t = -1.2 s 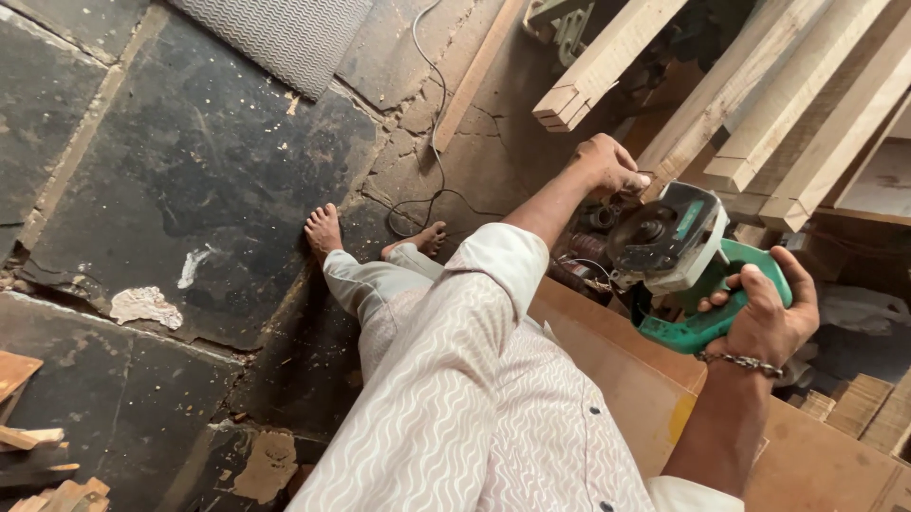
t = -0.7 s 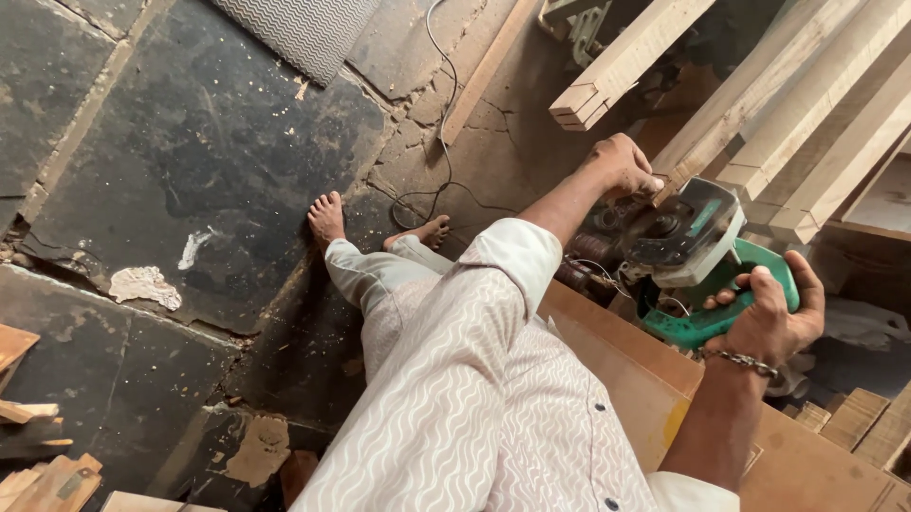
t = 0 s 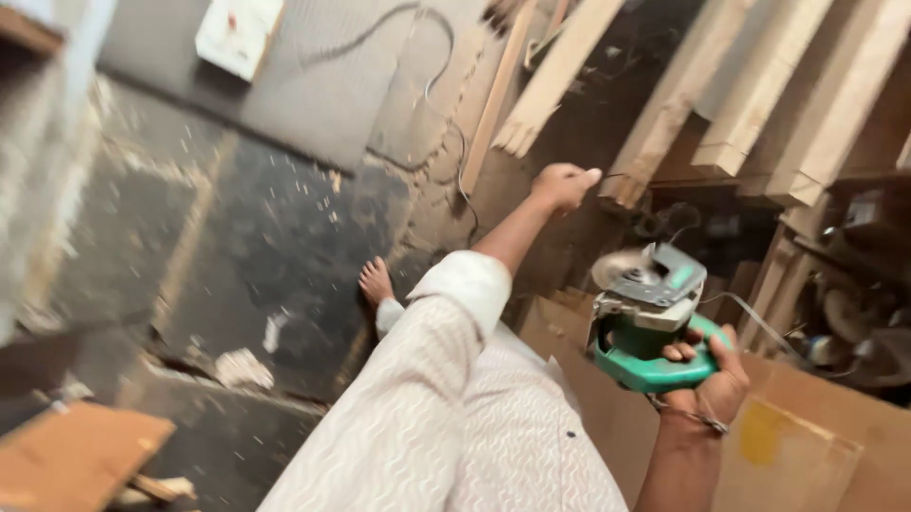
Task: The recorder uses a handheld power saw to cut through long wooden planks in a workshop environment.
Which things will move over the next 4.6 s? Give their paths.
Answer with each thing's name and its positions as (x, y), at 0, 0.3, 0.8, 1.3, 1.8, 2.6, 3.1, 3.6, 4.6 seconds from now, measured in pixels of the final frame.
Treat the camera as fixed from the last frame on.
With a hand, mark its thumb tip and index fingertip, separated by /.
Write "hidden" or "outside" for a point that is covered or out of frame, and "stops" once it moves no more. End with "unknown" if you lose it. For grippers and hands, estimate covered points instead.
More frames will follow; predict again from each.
green handheld power saw: (651, 320) (600, 356) (619, 339) (621, 350) (702, 327) (688, 276) (682, 275) (676, 267) (684, 280)
long brownish wooden plank: (676, 97) (667, 72) (608, 53) stops
long pale wooden plank: (764, 82) (764, 82) (764, 82) (735, 69) (719, 111) (691, 112) (684, 110) (683, 111) (674, 124)
left hand: (600, 173)/(585, 197) (613, 174)/(592, 194) (670, 133)/(637, 142) (615, 179)/(606, 187) (611, 210)/(604, 208) (622, 184)/(621, 207) (622, 181)/(621, 207) (628, 181)/(624, 208) (630, 175)/(623, 201)
right hand: (723, 337)/(730, 326) (663, 374)/(655, 381) (662, 366)/(653, 371) (667, 376)/(653, 367) (769, 344)/(780, 328) (756, 260)/(780, 239) (745, 265)/(771, 244) (743, 261)/(768, 243) (757, 272)/(782, 250)

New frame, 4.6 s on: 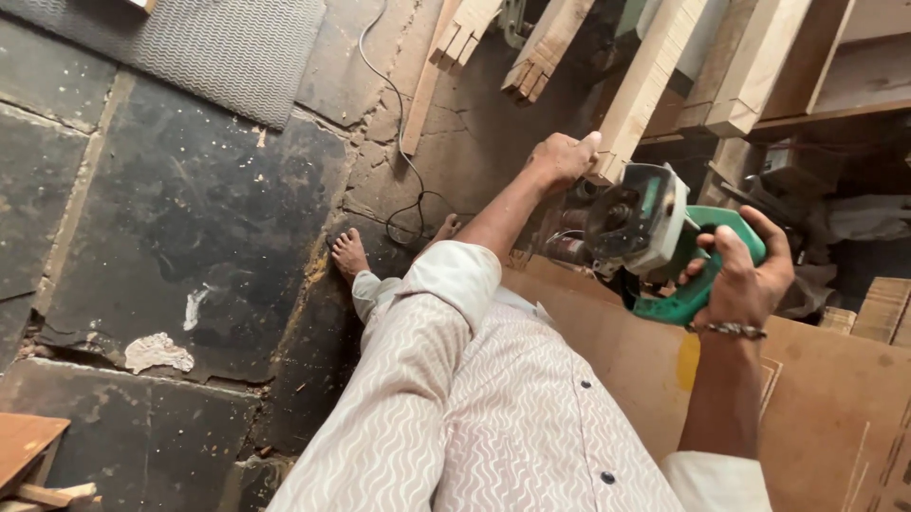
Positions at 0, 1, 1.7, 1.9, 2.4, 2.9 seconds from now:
green handheld power saw: (658, 239) (659, 224) (658, 211) (657, 207) (657, 218) (602, 291)
long pale wooden plank: (648, 82) (647, 78) (657, 53) (657, 54) (654, 57) outside
left hand: (601, 135)/(593, 162) (602, 130)/(594, 156) (612, 126)/(597, 143) (611, 125)/(597, 144) (611, 128)/(591, 144) (566, 134)/(572, 155)
right hand: (726, 229)/(748, 208) (716, 217)/(741, 192) (722, 209)/(749, 186) (720, 206)/(748, 183) (708, 219)/(733, 198) (660, 300)/(646, 308)

